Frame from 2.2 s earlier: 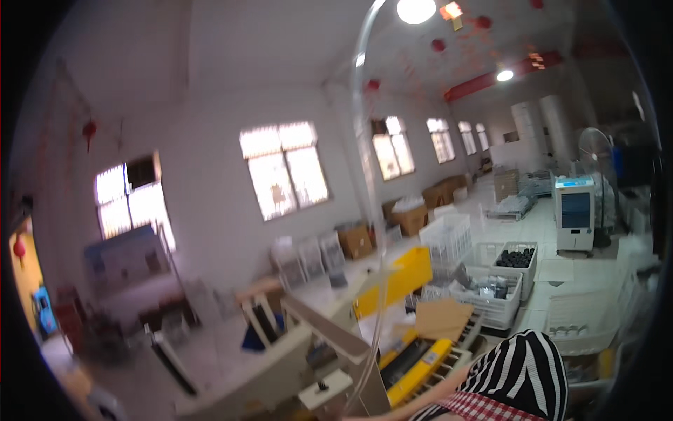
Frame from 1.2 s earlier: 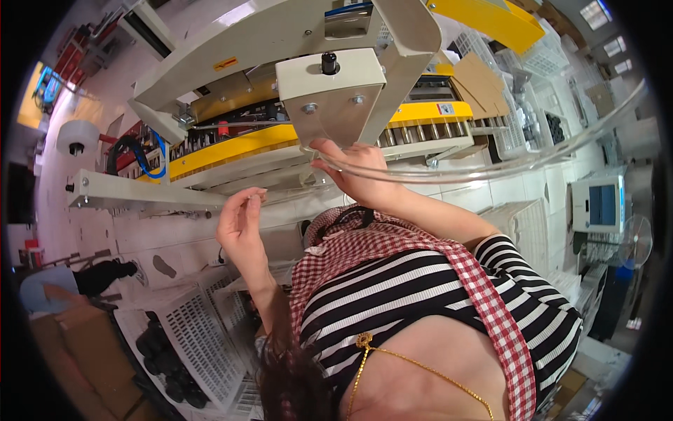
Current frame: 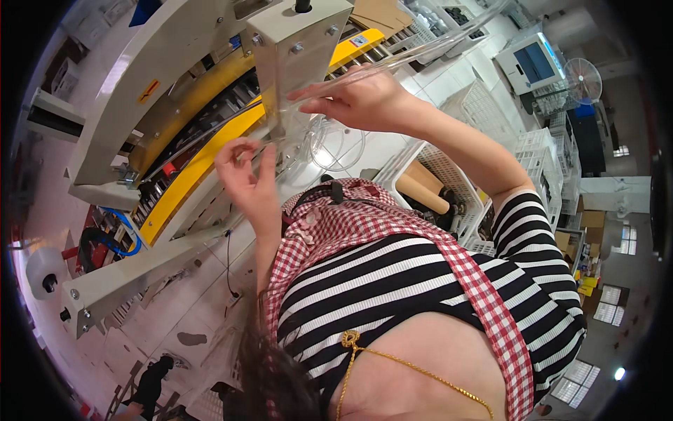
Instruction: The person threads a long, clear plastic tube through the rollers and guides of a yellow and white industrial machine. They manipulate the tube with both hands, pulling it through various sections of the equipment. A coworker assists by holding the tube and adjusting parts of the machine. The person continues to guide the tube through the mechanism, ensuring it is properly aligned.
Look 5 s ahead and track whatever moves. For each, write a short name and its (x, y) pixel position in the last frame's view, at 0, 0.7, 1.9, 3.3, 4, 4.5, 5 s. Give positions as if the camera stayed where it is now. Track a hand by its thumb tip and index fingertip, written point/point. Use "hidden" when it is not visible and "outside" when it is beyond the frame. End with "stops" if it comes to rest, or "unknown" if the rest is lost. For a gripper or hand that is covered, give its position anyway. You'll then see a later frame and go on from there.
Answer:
long clear plastic tube: (379, 68) (431, 72) (411, 73) (368, 37) stops
clear plastic film strip: (276, 142) (312, 117) (296, 128) (272, 114) (261, 86) (265, 77) (261, 77)
left hand: (269, 149)/(243, 142) (324, 121)/(289, 105) (279, 116)/(243, 124) (221, 117)/(220, 115) (244, 75)/(238, 72) (259, 70)/(251, 68) (257, 77)/(249, 65)
right hand: (308, 112)/(293, 93) (351, 105)/(337, 95) (359, 90)/(356, 80) (328, 75)/(338, 65) (325, 65)/(336, 52) (336, 62)/(355, 51) (334, 64)/(353, 49)

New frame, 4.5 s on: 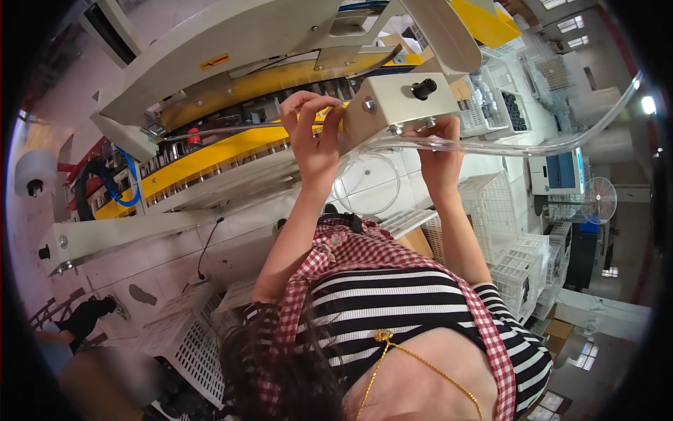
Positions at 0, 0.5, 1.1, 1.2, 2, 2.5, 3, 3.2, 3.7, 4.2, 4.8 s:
clear plastic film strip: (343, 121) (341, 121) (340, 123) (340, 123) (329, 124) (319, 169) (326, 175) (330, 169) (326, 179) (288, 157) (294, 197)
left hand: (340, 111)/(335, 105) (336, 117)/(335, 104) (337, 124)/(335, 104) (337, 125)/(335, 104) (313, 127)/(305, 112) (314, 180)/(310, 174) (325, 197)/(307, 181) (332, 185)/(313, 171) (315, 195)/(311, 195) (268, 151)/(268, 151) (286, 234)/(287, 228)
right hand: (407, 133)/(429, 132) (404, 134)/(428, 129) (406, 136)/(424, 130) (407, 136)/(423, 130) (407, 136)/(421, 126) (421, 131)/(435, 109) (392, 130)/(401, 113) (409, 147)/(415, 136) (348, 185)/(340, 173) (331, 194)/(326, 184) (315, 194)/(311, 184)

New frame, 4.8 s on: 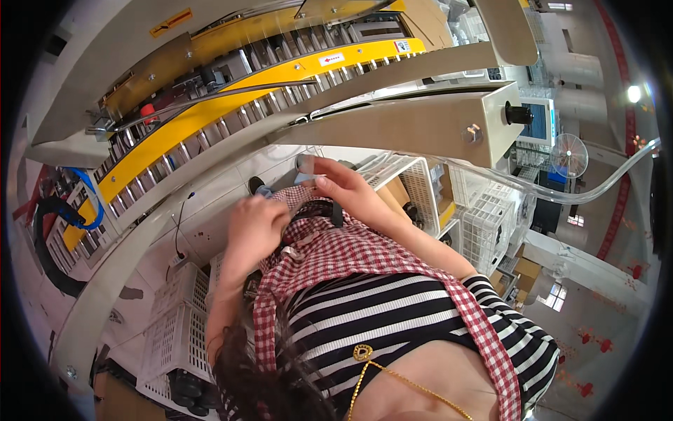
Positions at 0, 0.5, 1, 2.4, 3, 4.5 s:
clear plastic film strip: (289, 179) (305, 198) (313, 198) (321, 217) (302, 260) hidden
left hand: (284, 221)/(283, 213) (278, 224)/(281, 210) (304, 245)/(303, 232) (337, 241)/(311, 232) (283, 271)/(254, 246) (379, 255)/(380, 233)
right hand: (318, 179)/(308, 161) (326, 181)/(317, 179) (331, 129)/(326, 155) (298, 157)/(290, 165) (307, 263)/(279, 243) (368, 200)/(310, 216)

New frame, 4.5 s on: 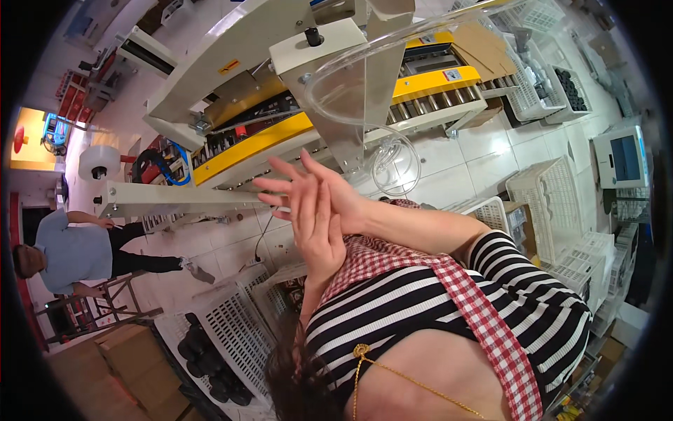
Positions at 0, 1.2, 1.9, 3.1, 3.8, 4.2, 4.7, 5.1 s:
left hand: (323, 213)/(318, 186) (299, 113)/(297, 104) (322, 81)/(336, 76) (251, 140)/(249, 135) (281, 159)/(282, 156) (269, 166)/(272, 162) (239, 135)/(242, 131) (245, 95)/(240, 83)
right hand: (305, 154)/(269, 166) (421, 114)/(419, 108) (394, 80)/(399, 78) (330, 119)/(322, 101) (327, 127)/(314, 118) (324, 128)/(313, 121) (314, 130)/(307, 121) (317, 105)/(318, 91)

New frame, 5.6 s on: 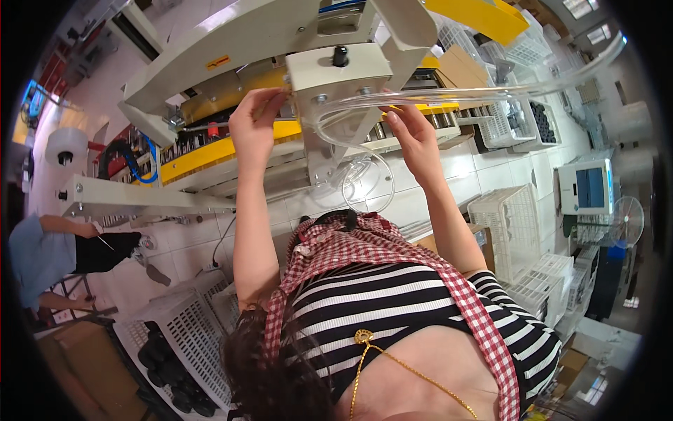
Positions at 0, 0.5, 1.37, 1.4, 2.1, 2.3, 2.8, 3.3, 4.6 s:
left hand: (280, 100)/(278, 92) (269, 102)/(266, 95) (267, 107)/(265, 99) (267, 108)/(265, 99) (327, 120)/(287, 90) (320, 122)/(291, 96) (311, 119)/(266, 92) (337, 114)/(294, 96) (279, 87)/(281, 61)
right hand: (389, 118)/(388, 99) (376, 123)/(375, 101) (365, 120)/(372, 111) (365, 121)/(372, 111) (355, 153)/(360, 140) (335, 179)/(335, 167) (319, 164)/(327, 139) (328, 177)/(341, 151) (370, 142)/(385, 121)

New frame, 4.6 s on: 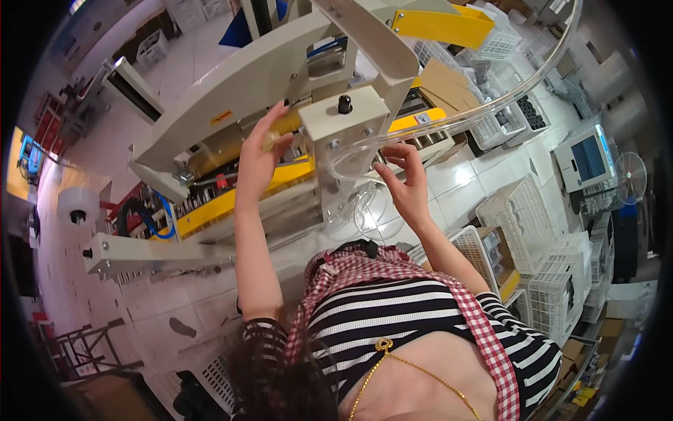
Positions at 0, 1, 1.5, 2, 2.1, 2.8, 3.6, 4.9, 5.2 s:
long clear plastic tube: (426, 128) (426, 128) (427, 167) (433, 187) (431, 188) (378, 122) (364, 145) (393, 152) (375, 111)
left hand: (289, 135)/(287, 112) (312, 215)/(308, 207) (346, 235)/(344, 226) (389, 262)/(384, 260) (374, 260)/(364, 263) (325, 171)/(306, 182) (317, 180)/(305, 172) (315, 175)/(304, 171) (310, 172)/(302, 173)
right hand: (375, 170)/(385, 149) (368, 184)/(379, 163) (381, 187)/(383, 158) (386, 194)/(386, 180) (377, 198)/(378, 182) (335, 154)/(335, 146) (368, 194)/(375, 181) (397, 165)/(415, 132) (371, 136)/(372, 125)

